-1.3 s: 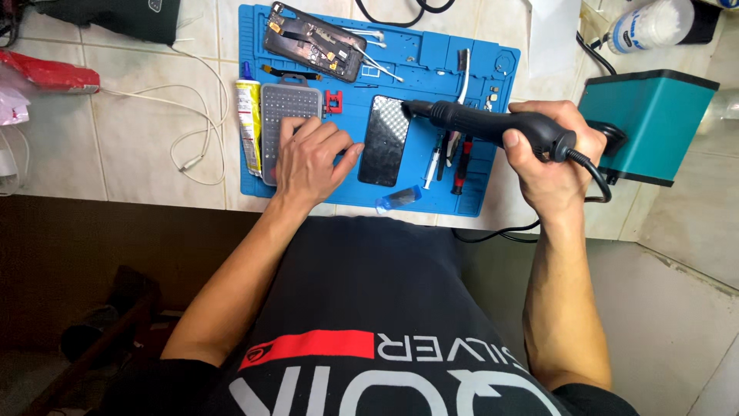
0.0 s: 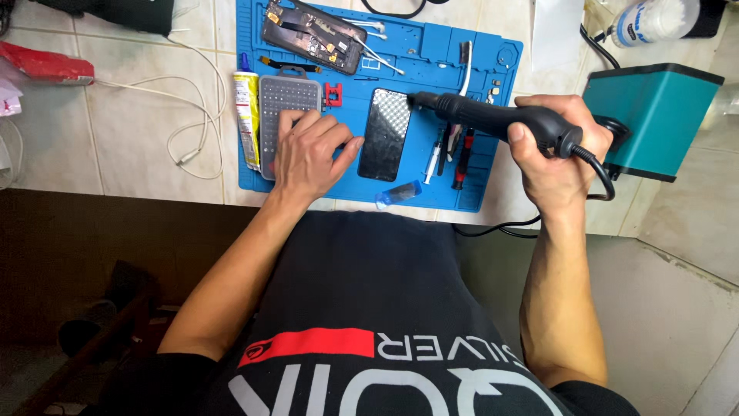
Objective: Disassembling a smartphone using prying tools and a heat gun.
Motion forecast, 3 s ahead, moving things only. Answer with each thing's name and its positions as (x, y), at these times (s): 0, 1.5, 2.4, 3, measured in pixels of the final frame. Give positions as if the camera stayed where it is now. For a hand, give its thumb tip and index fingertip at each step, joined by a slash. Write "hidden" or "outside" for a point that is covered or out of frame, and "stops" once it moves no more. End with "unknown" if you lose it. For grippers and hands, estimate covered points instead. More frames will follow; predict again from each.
black heat gun handpiece: (500, 121) (502, 128) (500, 135) (496, 142)
right hand: (514, 121)/(526, 108) (519, 130)/(530, 112) (516, 138)/(526, 120) (513, 144)/(520, 126)

